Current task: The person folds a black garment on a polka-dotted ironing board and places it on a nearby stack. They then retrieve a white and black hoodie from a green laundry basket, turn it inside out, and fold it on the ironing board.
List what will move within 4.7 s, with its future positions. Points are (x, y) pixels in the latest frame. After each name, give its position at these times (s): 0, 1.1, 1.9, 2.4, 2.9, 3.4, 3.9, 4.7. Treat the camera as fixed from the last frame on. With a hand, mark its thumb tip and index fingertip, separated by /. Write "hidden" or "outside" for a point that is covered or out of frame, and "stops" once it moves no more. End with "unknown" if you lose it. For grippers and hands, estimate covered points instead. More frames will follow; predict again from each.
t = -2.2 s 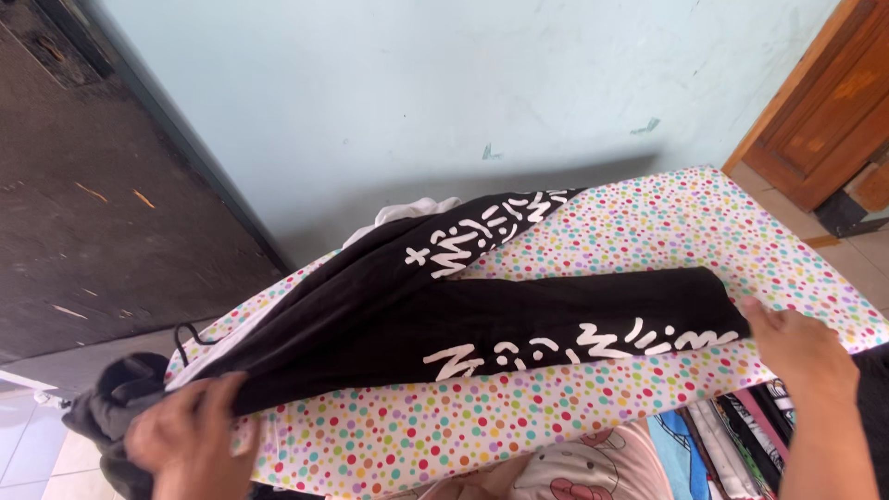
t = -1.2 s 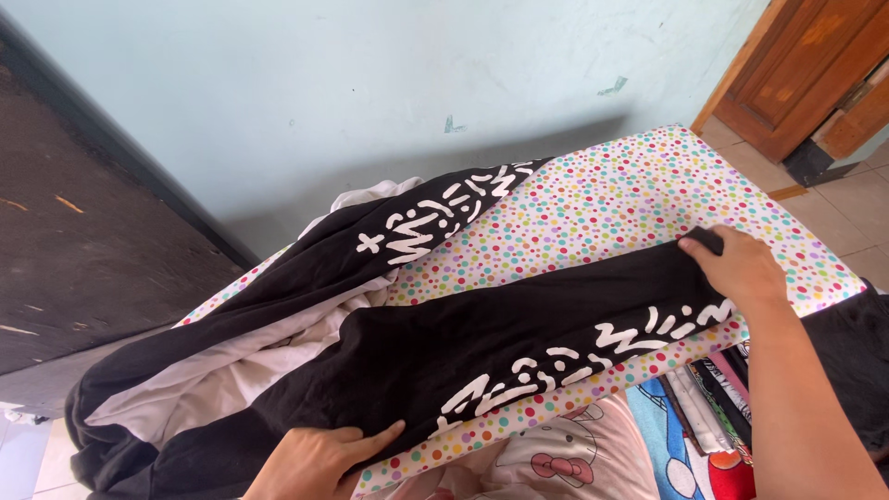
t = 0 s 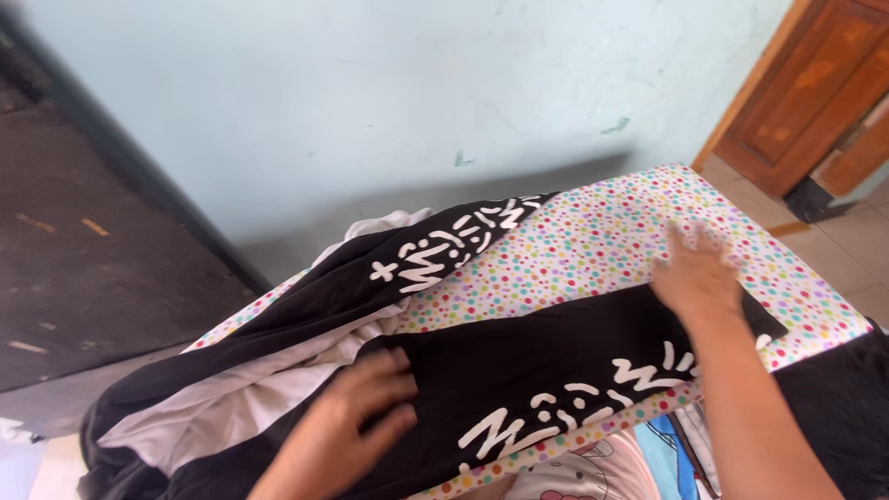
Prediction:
black and white hoodie: (382, 354) (380, 367) (397, 359) (405, 342) (409, 365) (437, 372) (440, 362) (390, 359)
left hand: (406, 424)/(409, 378) (320, 482)/(310, 463) (306, 426)/(300, 415) (192, 324)/(186, 334) unknown
right hand: (644, 259)/(661, 223) (731, 304)/(724, 289) (817, 222)/(821, 229) (809, 170)/(800, 176) (753, 275)/(767, 286) (819, 272)/(811, 265) (815, 283)/(821, 276) (798, 283)/(770, 286)

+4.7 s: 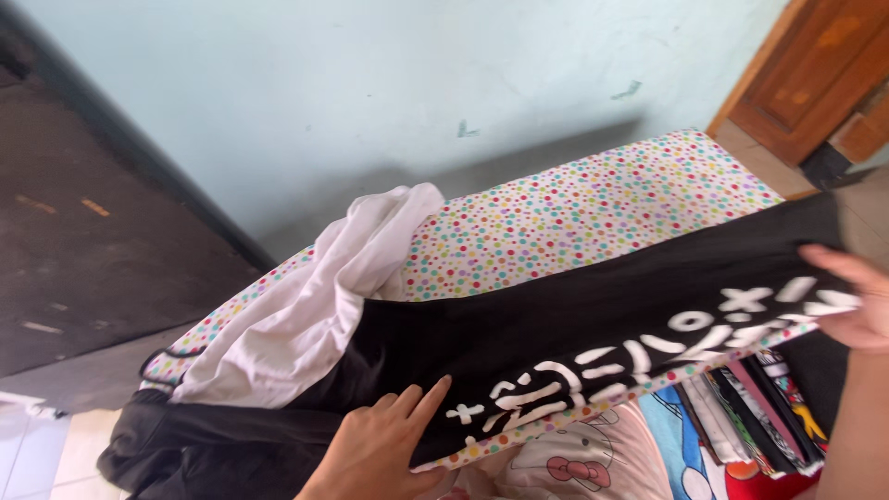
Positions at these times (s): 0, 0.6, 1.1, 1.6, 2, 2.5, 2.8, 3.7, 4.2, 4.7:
black and white hoodie: (389, 347) (332, 388) (167, 361) (104, 334) (197, 181) (282, 217) (203, 230) (328, 330) (325, 333) (319, 323)
left hand: (444, 474)/(441, 376) (424, 464)/(412, 401) (39, 442)/(54, 404) outside outside outside outside (105, 433)/(93, 406) (104, 437)/(91, 415) (62, 388)/(72, 372)
right hand: (802, 256)/(773, 260) (691, 6)/(664, 5) (328, 323)/(294, 273) (348, 243)/(339, 218) (490, 62)/(487, 31) (579, 126)/(595, 104) (645, 134)/(625, 123) (549, 327)/(550, 299) (577, 286)/(560, 279) (552, 375)/(557, 321)

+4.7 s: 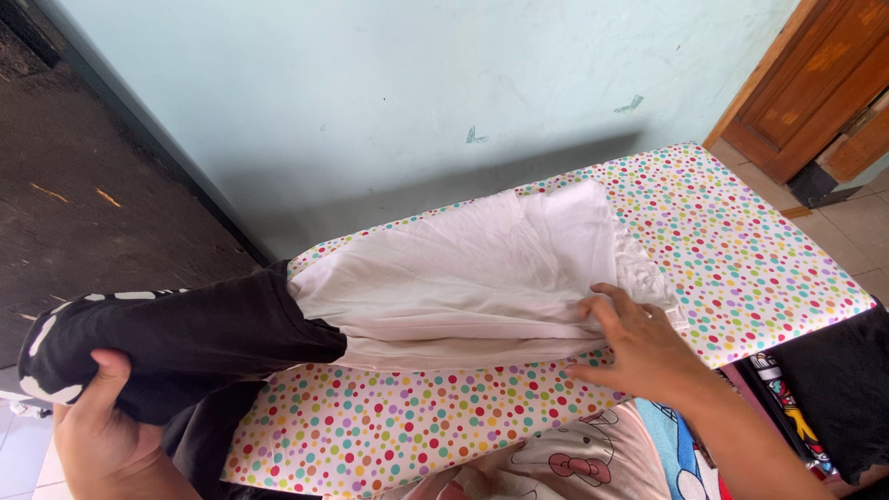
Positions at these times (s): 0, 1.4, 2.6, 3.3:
black and white hoodie: (354, 306) (153, 152) (408, 308) (417, 250)
left hand: (108, 358)/(116, 344) outside (242, 324)/(246, 320) (160, 255)/(161, 238)
right hand: (576, 365)/(580, 313) (465, 61)/(454, 45) (647, 267)/(643, 252) (734, 196)/(715, 177)

